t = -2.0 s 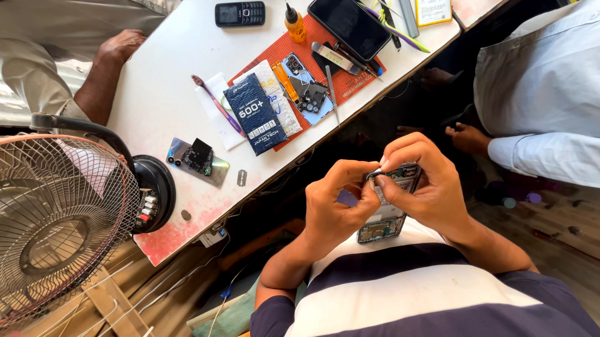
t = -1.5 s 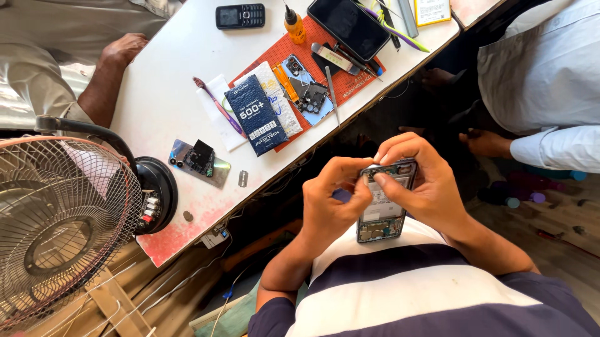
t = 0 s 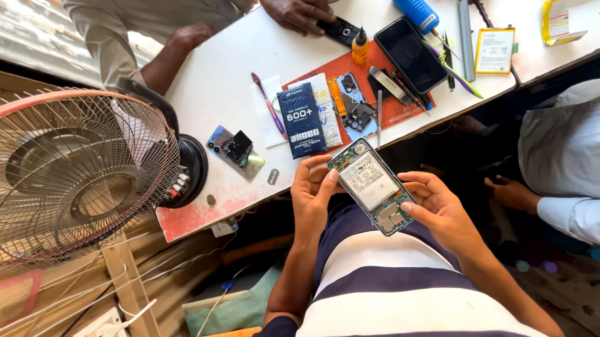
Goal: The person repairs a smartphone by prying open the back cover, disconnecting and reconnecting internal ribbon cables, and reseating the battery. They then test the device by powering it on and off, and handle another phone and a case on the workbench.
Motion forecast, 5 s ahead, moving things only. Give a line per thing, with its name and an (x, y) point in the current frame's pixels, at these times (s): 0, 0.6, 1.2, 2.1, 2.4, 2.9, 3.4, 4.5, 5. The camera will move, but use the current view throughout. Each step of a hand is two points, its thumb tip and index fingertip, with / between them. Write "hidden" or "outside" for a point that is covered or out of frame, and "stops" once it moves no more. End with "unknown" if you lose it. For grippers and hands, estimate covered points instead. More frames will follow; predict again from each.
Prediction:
opened smartphone with exposed battery: (372, 186) (377, 190) (355, 199) (282, 185) (285, 181) (289, 179) (301, 175) (319, 174) (325, 175)
orange ribbon cable: (337, 96) (337, 96) (337, 96) (337, 96) (326, 87) (350, 93) (334, 189) (326, 197) (329, 182)
left hand: (333, 173)/(331, 158) (339, 177)/(335, 162) (340, 216)/(345, 197) (291, 194)/(277, 172) (293, 191)/(281, 171) (298, 193)/(286, 171) (319, 192)/(300, 172) (318, 186)/(315, 164) (333, 191)/(319, 168)
right hand: (404, 208)/(398, 180) (406, 207)/(403, 183) (374, 162)/(364, 152) (334, 106)/(332, 93) (337, 100)/(332, 85) (348, 111)/(347, 94) (341, 201)/(333, 173) (331, 193)/(318, 179) (342, 171)/(347, 141)

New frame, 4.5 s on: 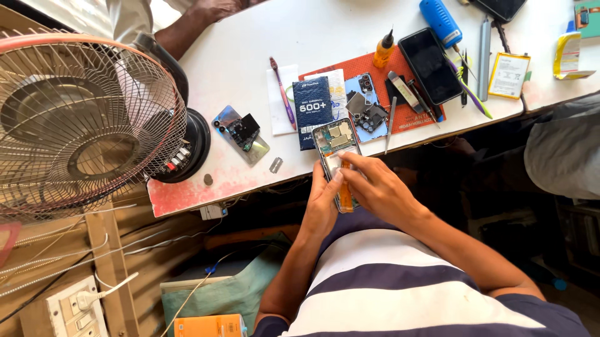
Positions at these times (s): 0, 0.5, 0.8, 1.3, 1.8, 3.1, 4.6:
opened smartphone with exposed battery: (339, 164) (345, 166) (351, 170) (335, 175) (356, 175) (370, 172) (372, 173)
orange ribbon cable: (345, 186) (348, 174) (356, 177) (347, 188) (368, 187) (384, 182) (386, 183)
left hand: (337, 175)/(336, 154) (350, 183)/(340, 158) (359, 187)/(348, 161) (342, 187)/(333, 165) (362, 187)/(354, 164) (372, 189)/(366, 168) (373, 190)/(367, 169)
right hand: (350, 184)/(343, 167) (364, 165)/(376, 137) (361, 165)/(366, 139) (348, 170)/(351, 156) (365, 164)/(367, 156) (390, 161)/(404, 136) (390, 162)/(406, 136)

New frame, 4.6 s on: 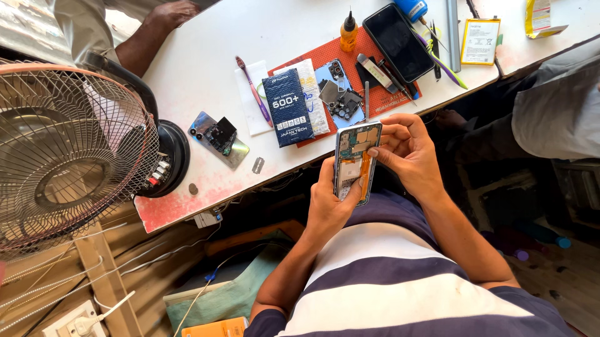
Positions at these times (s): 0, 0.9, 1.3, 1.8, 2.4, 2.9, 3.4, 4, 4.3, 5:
opened smartphone with exposed battery: (356, 165) (356, 165) (357, 165) (361, 166) (361, 169) (346, 158) (332, 146) stops
orange ribbon cable: (366, 175) (365, 176) (365, 176) (368, 173) (367, 180) (359, 168) (347, 151) stops
left hand: (360, 182)/(351, 162) (361, 181)/(351, 160) (359, 181)/(351, 161) (364, 182)/(355, 159) (363, 182)/(354, 160) (353, 171)/(345, 150) (345, 174)/(326, 140) stops
right hand: (373, 150)/(383, 122) (373, 154)/(384, 124) (372, 155)/(385, 124) (377, 155)/(382, 123) (378, 157)/(380, 127) (374, 156)/(373, 127) (359, 180)/(357, 149) stops

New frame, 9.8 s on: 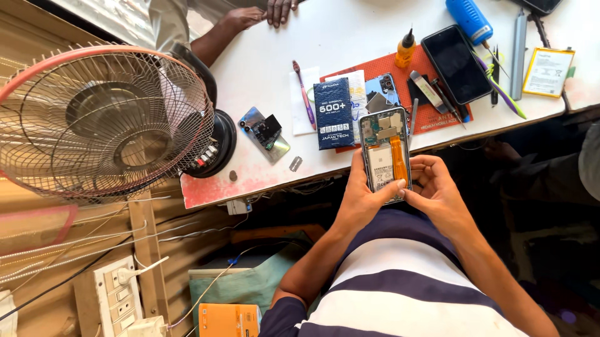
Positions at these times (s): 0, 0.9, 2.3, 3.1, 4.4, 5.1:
opened smartphone with exposed battery: (385, 156) (414, 228) (428, 222) (430, 220) (430, 223) (426, 227)
orange ribbon cable: (398, 162) (410, 214) hidden hidden (443, 219) (426, 211)
left hand: (400, 183)/(383, 150) (415, 217)/(413, 200) (442, 220)/(431, 214) (443, 222)/(431, 218) (441, 222)/(425, 219) (427, 216)/(424, 204)
right hand: (402, 192)/(408, 163) (434, 202)/(434, 185) (442, 210)/(454, 203) (450, 209)/(456, 204) (452, 214)/(448, 195) (442, 204)/(438, 189)

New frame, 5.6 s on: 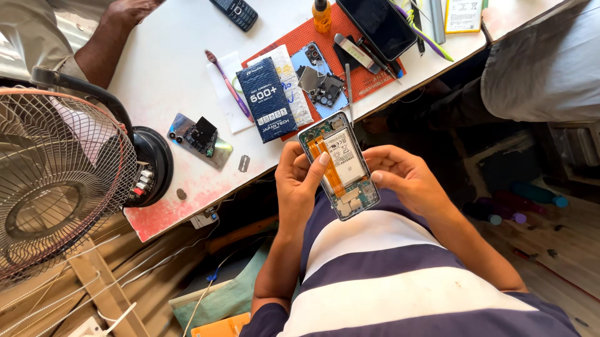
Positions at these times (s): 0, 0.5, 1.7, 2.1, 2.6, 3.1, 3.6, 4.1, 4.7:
opened smartphone with exposed battery: (339, 167) (344, 165) (355, 189) (352, 193) (353, 192) (371, 178) (374, 181) stops
orange ribbon cable: (329, 170) (337, 171) (358, 204) (357, 209) (359, 208) (381, 191) (386, 198) stops
left hand: (323, 157)/(319, 152) (334, 160)/(327, 153) (350, 185)/(354, 160) (355, 177)/(359, 161) (353, 166)/(359, 160) (355, 167)/(355, 153) (361, 176)/(356, 149) (364, 175)/(357, 148) (367, 178)/(360, 147)
right hand: (376, 176)/(364, 155) (365, 186)/(364, 155) (382, 167)/(373, 150) (369, 182)/(367, 170) (373, 181)/(364, 167) (388, 158)/(384, 146) (377, 179)/(377, 170) (379, 174)/(389, 153) (380, 173)/(395, 146)

